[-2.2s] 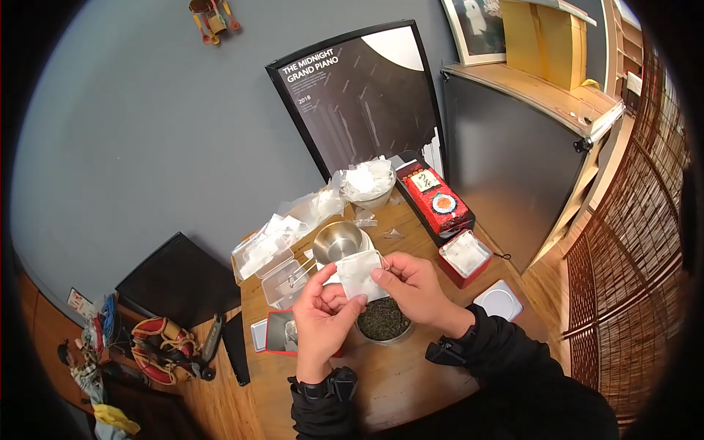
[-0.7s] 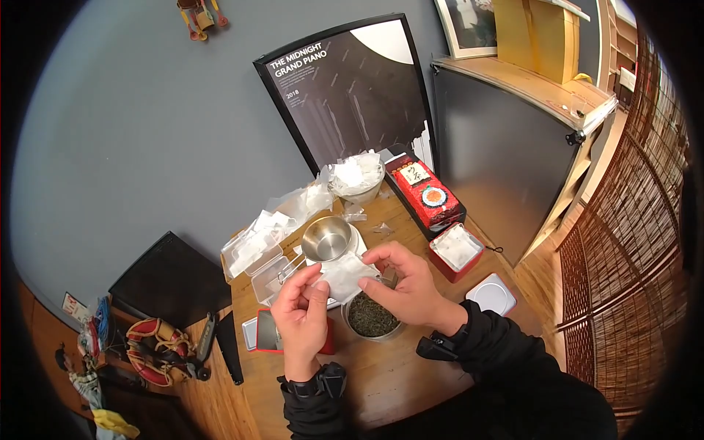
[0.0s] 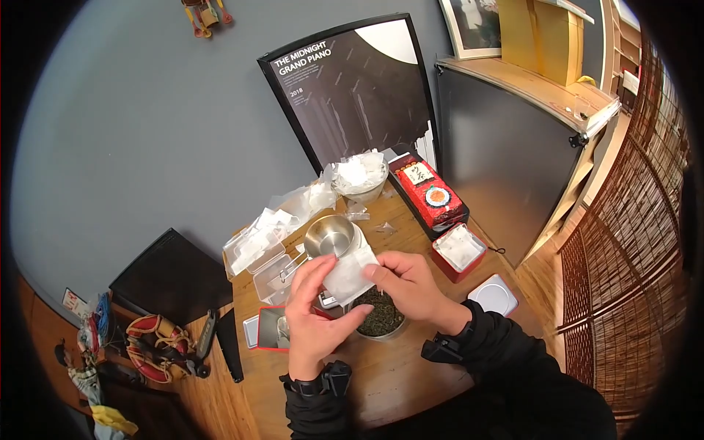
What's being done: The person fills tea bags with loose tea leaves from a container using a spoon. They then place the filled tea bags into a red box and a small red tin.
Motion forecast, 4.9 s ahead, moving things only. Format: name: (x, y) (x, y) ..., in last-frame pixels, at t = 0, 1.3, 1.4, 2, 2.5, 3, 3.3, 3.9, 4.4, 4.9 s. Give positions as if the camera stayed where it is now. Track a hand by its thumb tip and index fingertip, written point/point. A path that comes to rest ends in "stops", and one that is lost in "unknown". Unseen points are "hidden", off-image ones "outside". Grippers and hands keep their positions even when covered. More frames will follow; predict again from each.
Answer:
white drawstring tea bag: (351, 274) (346, 286) (348, 284) (350, 285) (345, 287) (353, 308) (355, 308) (343, 302) (333, 294) (341, 287)
left hand: (359, 300)/(335, 261) (360, 307)/(332, 260) (358, 304)/(334, 261) (345, 287)/(345, 275) (333, 289)/(332, 280) (352, 307)/(353, 302) (353, 303)/(353, 299) (338, 293)/(338, 292) (323, 281)/(324, 281) (337, 287)/(325, 263)
right hand: (365, 273)/(357, 275) (361, 286)/(348, 289) (362, 282)/(351, 290) (361, 276)/(353, 292) (363, 270)/(358, 284) (368, 265)/(367, 271) (368, 268)/(367, 273) (367, 270)/(366, 277) (360, 288)/(363, 296) (362, 289)/(364, 289)

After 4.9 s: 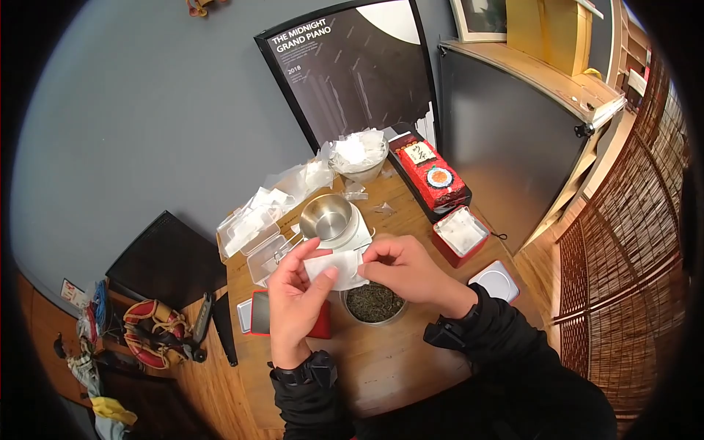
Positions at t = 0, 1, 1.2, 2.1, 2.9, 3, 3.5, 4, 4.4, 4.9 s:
white drawstring tea bag: (338, 271) (348, 266) (347, 265) (353, 286) (342, 272) (341, 273) (336, 266) (334, 270) (344, 273) (343, 271)
left hand: (333, 271)/(320, 244) (343, 282)/(325, 240) (350, 295)/(325, 238) (320, 265)/(315, 239) (317, 258)/(334, 258) (320, 258)/(334, 259) (336, 277)/(324, 245) (352, 303)/(302, 230) (361, 297)/(343, 252) (359, 294)/(335, 249)
right hand: (359, 273)/(362, 273) (372, 260)/(373, 266) (373, 254)/(372, 261) (374, 274)/(378, 272) (366, 269)/(366, 263) (365, 267)/(365, 262) (364, 263)/(361, 263) (364, 261)/(360, 264) stops

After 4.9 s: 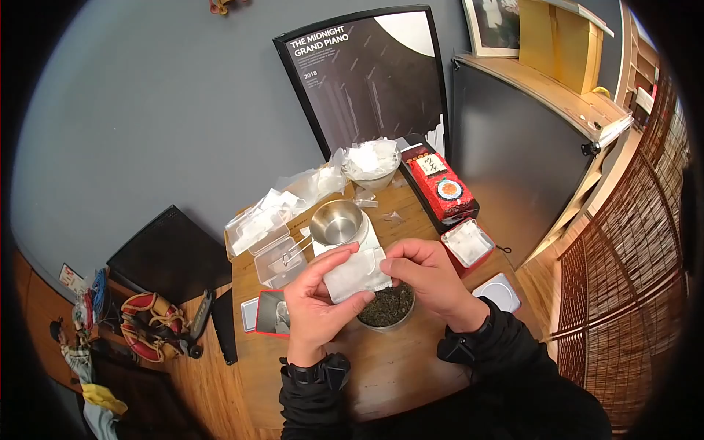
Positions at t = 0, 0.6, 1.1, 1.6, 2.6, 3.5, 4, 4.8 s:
white drawstring tea bag: (356, 274) (350, 271) (346, 270) (365, 298) (348, 256) (473, 237) (468, 240) (455, 237)
left hand: (371, 297)/(350, 252) (361, 290)/(339, 245) (355, 289)/(340, 247) (355, 307)/(369, 279) (357, 290)/(320, 231) (330, 278)/(287, 228) (320, 272)/(283, 229) (273, 290)/(263, 269)
right hand: (382, 264)/(379, 268) (379, 287)/(368, 267) (385, 267)/(379, 255) (393, 249)/(391, 247) (372, 272)/(362, 266) (481, 222)/(487, 231) (482, 232)/(482, 225) (467, 262)/(455, 246)

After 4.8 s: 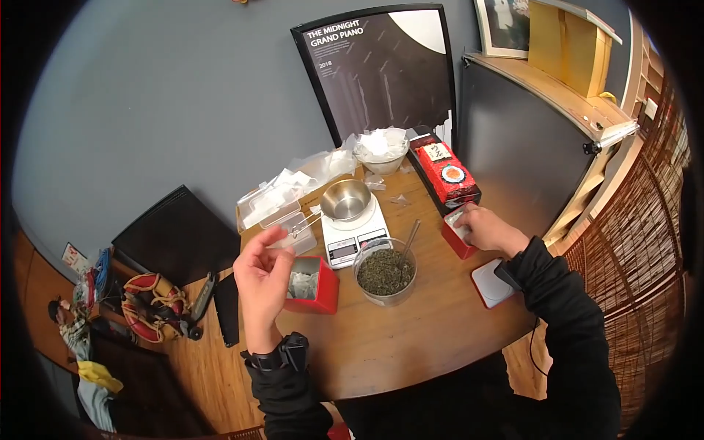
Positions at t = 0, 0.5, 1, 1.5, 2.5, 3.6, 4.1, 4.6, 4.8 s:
white drawstring tea bag: hidden hidden hidden hidden (285, 275) (352, 259) (358, 245) (373, 219) (372, 223)
left hand: (286, 249)/(278, 230) (311, 287)/(315, 278) (331, 293)/(325, 279) (320, 290)/(315, 283) (283, 286)/(271, 279) (354, 270)/(343, 264) (360, 256)/(352, 251) (390, 249)/(360, 214) (388, 245)/(362, 218)
right hand: (468, 242)/(457, 227) (472, 232)/(465, 224) (486, 248)/(484, 238) (497, 264)/(496, 255) (483, 266)/(482, 259) (369, 264)/(367, 251) (374, 249)/(372, 239) (388, 220)/(384, 215) (386, 222)/(381, 217)

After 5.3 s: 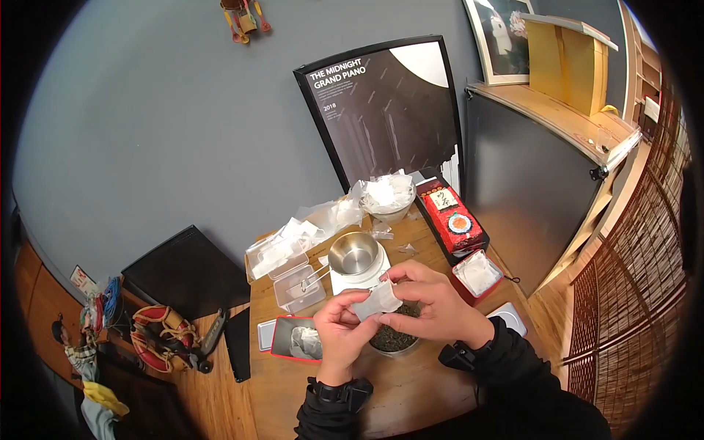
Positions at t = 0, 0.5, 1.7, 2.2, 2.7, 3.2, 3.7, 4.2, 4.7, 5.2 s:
white drawstring tea bag: (376, 301) (381, 293) (382, 321) (385, 318) (382, 316) (380, 316) (370, 310) (353, 303) (355, 301) (366, 293)
left hand: (376, 316)/(361, 293) (389, 322)/(362, 279) (377, 329)/(377, 315) (382, 323)/(384, 312) (376, 320)/(377, 311) (370, 317)/(370, 309) (358, 309)/(355, 307) (331, 298)/(334, 299) (325, 295)/(334, 299) (340, 298)/(351, 305)
right hand: (386, 315)/(391, 298) (389, 294)/(394, 291) (399, 275)/(395, 280) (395, 282)/(393, 284) (394, 282)/(393, 284) (394, 283)/(393, 285) (392, 286)/(391, 289) (392, 288)/(390, 291) (379, 308)/(379, 302) (391, 290)/(391, 288)

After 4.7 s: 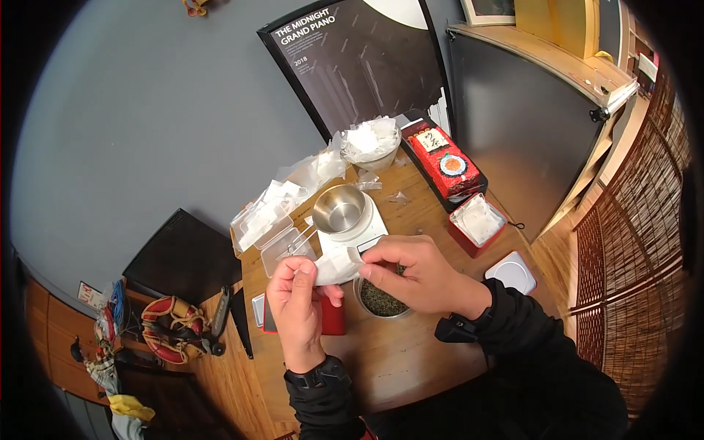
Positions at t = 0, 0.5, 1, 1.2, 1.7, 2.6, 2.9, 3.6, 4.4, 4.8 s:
white drawstring tea bag: (334, 266) (347, 255) (362, 257) (371, 246) (435, 206) (472, 222) (465, 214) (467, 219) (475, 224) (475, 224)
left hand: (301, 262)/(313, 266) (320, 264)/(334, 270) (355, 277)/(358, 274) (361, 279)/(359, 272) (340, 280)/(338, 272) (310, 283)/(309, 279) (291, 282)/(290, 277) (264, 283)/(264, 280) (265, 276)/(270, 279) (274, 271)/(276, 276)
right hand: (364, 272)/(364, 264) (376, 248)/(377, 246) (377, 252)/(377, 240) (385, 238)/(383, 226) (444, 194)/(442, 187) (483, 211)/(486, 202) (473, 234)/(463, 222) (478, 231)/(470, 221) (406, 262)/(408, 258) (320, 288)/(322, 282)

